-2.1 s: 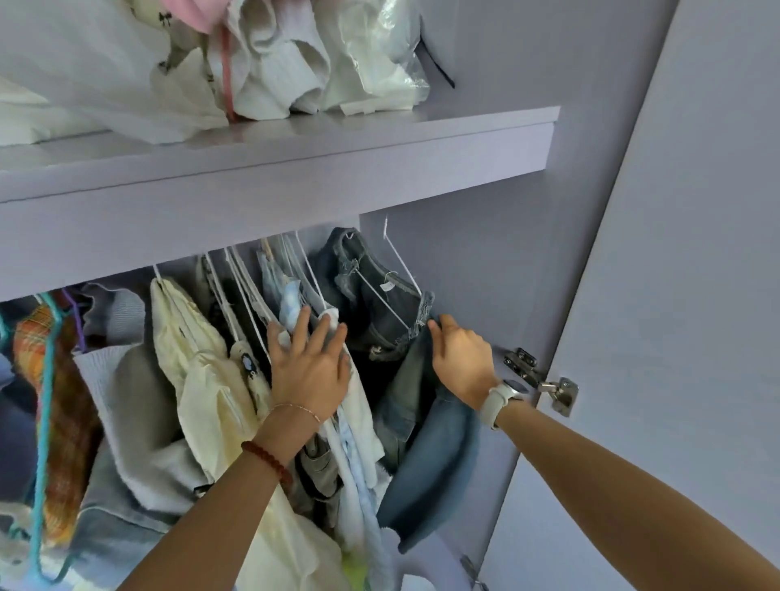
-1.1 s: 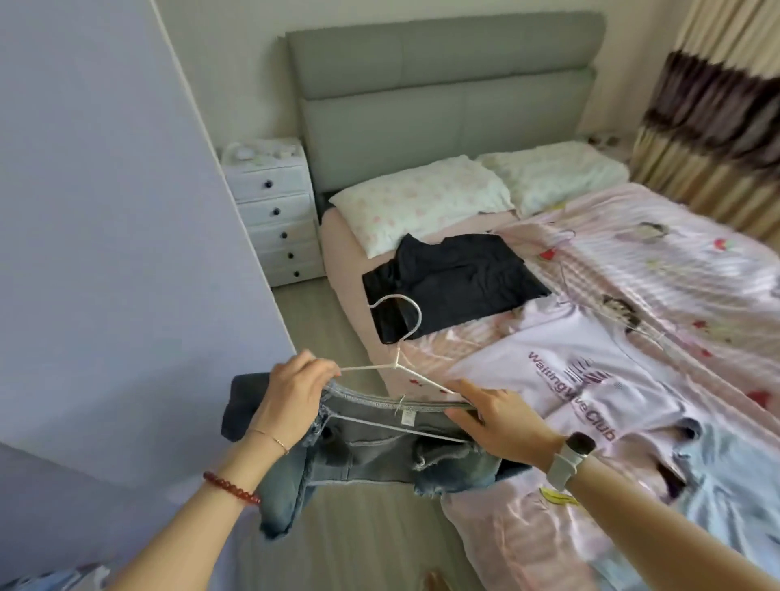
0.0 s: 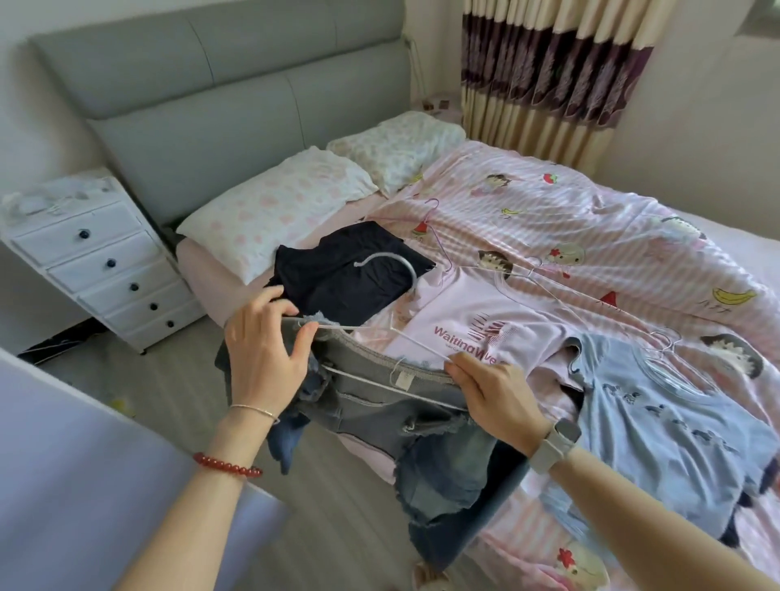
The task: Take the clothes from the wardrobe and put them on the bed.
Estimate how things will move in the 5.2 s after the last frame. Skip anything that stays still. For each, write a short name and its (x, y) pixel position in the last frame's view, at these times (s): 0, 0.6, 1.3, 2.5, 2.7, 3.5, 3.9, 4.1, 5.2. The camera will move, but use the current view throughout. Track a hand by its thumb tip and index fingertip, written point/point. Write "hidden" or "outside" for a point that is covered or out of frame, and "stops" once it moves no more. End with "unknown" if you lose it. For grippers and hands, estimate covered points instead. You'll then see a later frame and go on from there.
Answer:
blue denim jacket on hanger: (378, 420) (437, 518) (676, 472) (630, 430) (641, 425) (608, 412) stops
left hand: (311, 318)/(295, 316) (379, 433)/(364, 451) (677, 342)/(654, 354) (565, 372)/(564, 352) (608, 359)/(605, 355) (406, 384)/(400, 357) outside outside unknown
right hand: (450, 361)/(452, 373) (499, 465)/(514, 494) outside (602, 500)/(589, 458) (627, 496)/(615, 463) (482, 374)/(471, 352) (137, 569)/(109, 562) outside unknown

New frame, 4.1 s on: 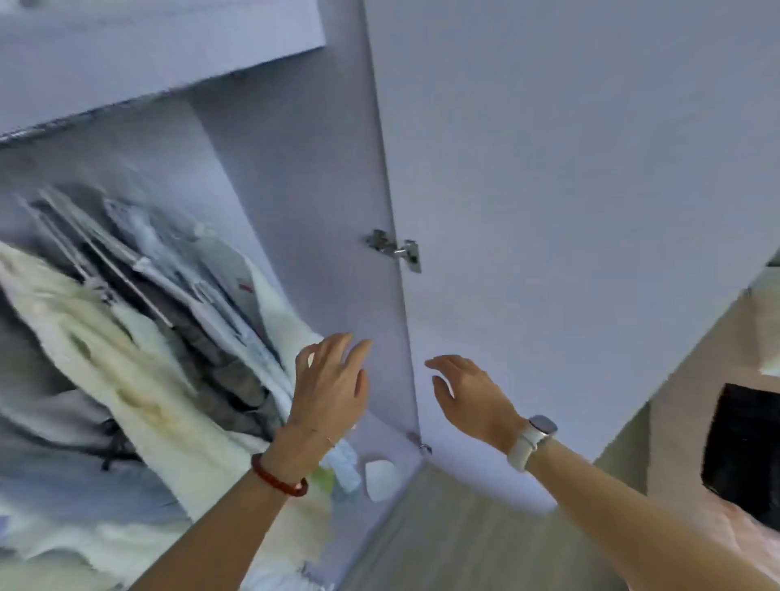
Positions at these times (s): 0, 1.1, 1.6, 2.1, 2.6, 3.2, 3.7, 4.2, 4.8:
white T-shirt with pink paw prints: (262, 305) (279, 294) (412, 382) outside outside outside outside outside outside
left hand: (357, 374)/(363, 346) (187, 284)/(171, 266) (347, 278)/(317, 252) (659, 471)/(652, 479) outside outside outside outside (332, 395)/(329, 366)
right hand: (437, 375)/(424, 357) (247, 190)/(253, 201) (457, 318)/(467, 347) outside unknown

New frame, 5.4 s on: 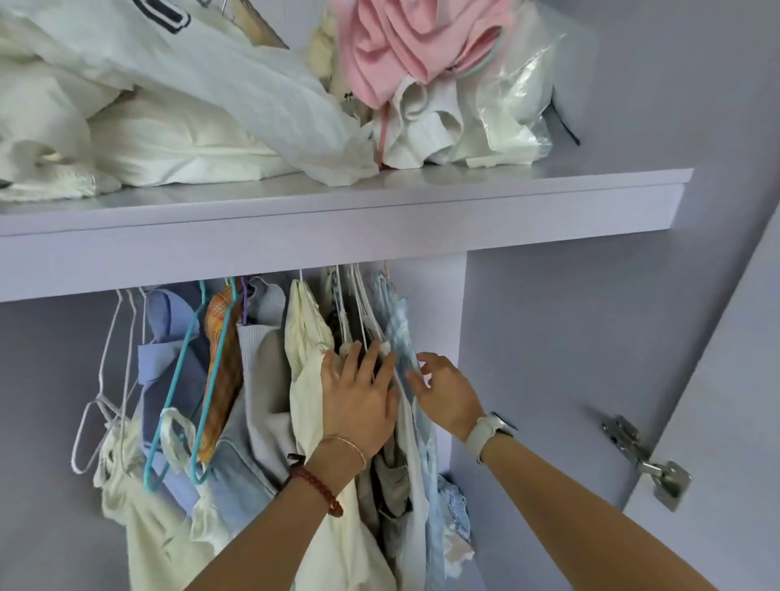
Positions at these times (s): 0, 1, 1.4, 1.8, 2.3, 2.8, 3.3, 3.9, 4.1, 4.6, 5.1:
light blue gingham dress: (417, 426) (510, 576) outside hidden hidden hidden hidden hidden hidden hidden hidden
left hand: (388, 386)/(385, 363) (470, 420)/(457, 373) outside unknown
right hand: (410, 367)/(413, 361) (589, 522)/(587, 522) unknown

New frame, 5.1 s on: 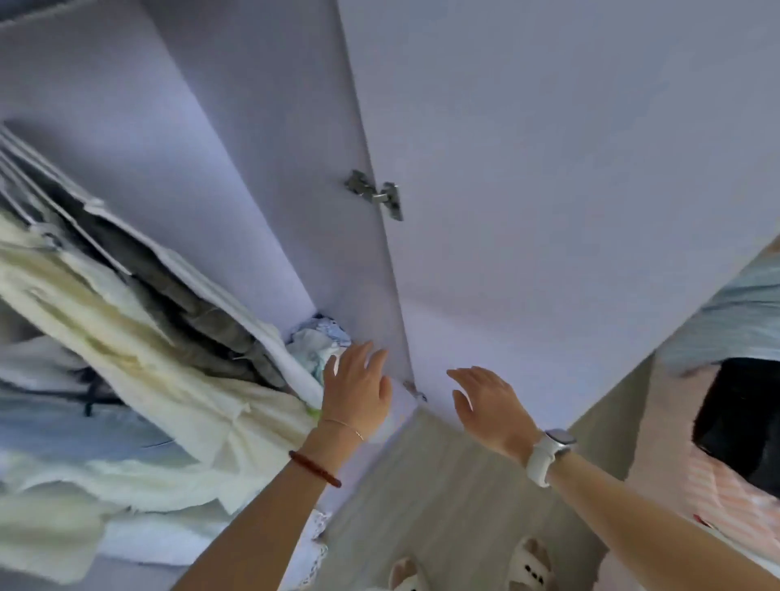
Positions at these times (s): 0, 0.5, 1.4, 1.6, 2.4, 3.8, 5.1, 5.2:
white shirt with embellished front: (207, 292) (207, 292) (204, 284) (206, 269) (446, 434) outside outside outside
left hand: (385, 366)/(386, 340) (67, 260)/(59, 227) (99, 253)/(84, 231) (103, 246)/(81, 217) (405, 314)/(406, 323) outside (591, 515)/(604, 481) (497, 469)/(507, 435)
right hand: (455, 386)/(446, 360) (148, 232)/(144, 223) (110, 170)/(129, 169) (132, 145)/(150, 145) (552, 387)/(553, 389) unknown

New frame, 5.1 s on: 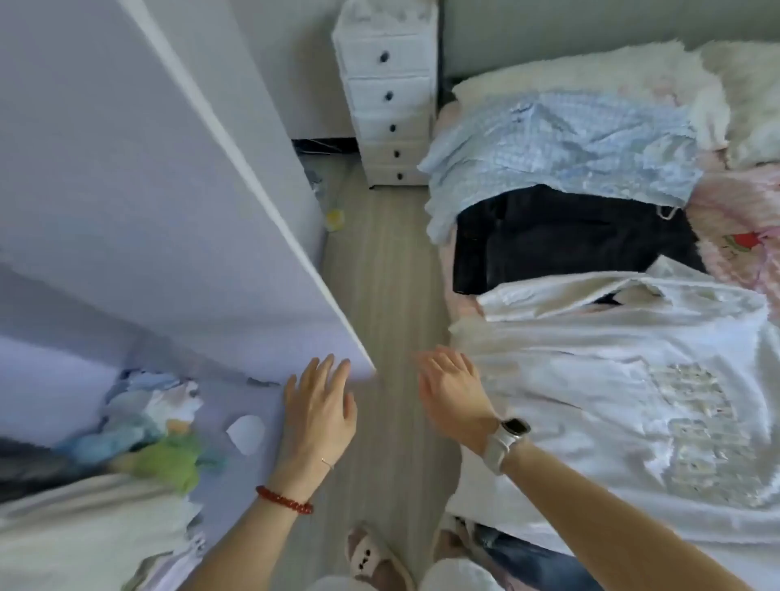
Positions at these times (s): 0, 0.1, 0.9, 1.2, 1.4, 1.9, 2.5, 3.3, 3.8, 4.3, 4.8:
olive camouflage trousers: (37, 465) (37, 465) (37, 465) outside outside outside (170, 410) (403, 417) (533, 303) (535, 155) (583, 248)
left hand: (343, 408)/(344, 375) (246, 428)/(243, 393) outside outside outside outside outside (360, 249)/(365, 284) outside/(610, 38) outside (636, 223)/(641, 203)
right hand: (419, 369)/(411, 347) (322, 376)/(313, 352) outside outside outside outside outside (451, 342)/(480, 381) (709, 109)/(688, 120) outside outside

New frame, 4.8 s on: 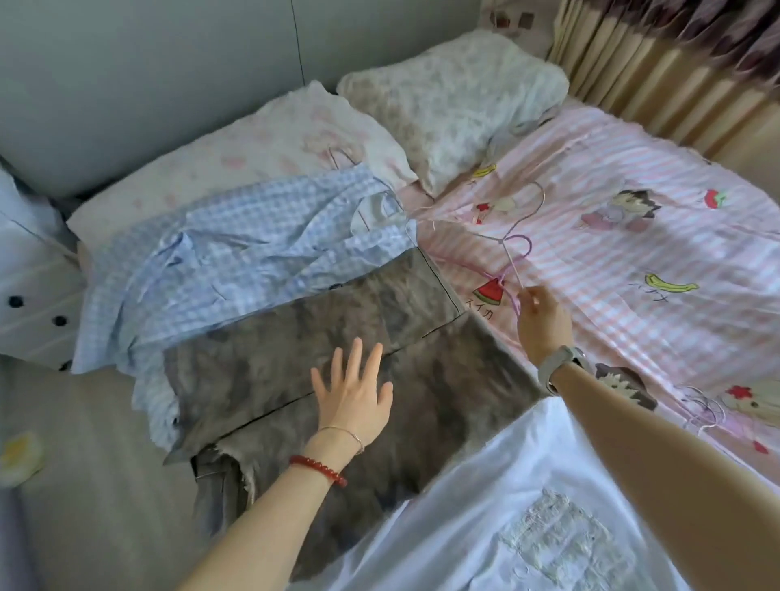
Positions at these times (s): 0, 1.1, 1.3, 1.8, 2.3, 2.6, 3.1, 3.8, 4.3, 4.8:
olive camouflage trousers: (353, 390) (359, 461) stops
left hand: (386, 376)/(376, 338) outside outside unknown
right hand: (526, 288)/(519, 293) outside outside unknown

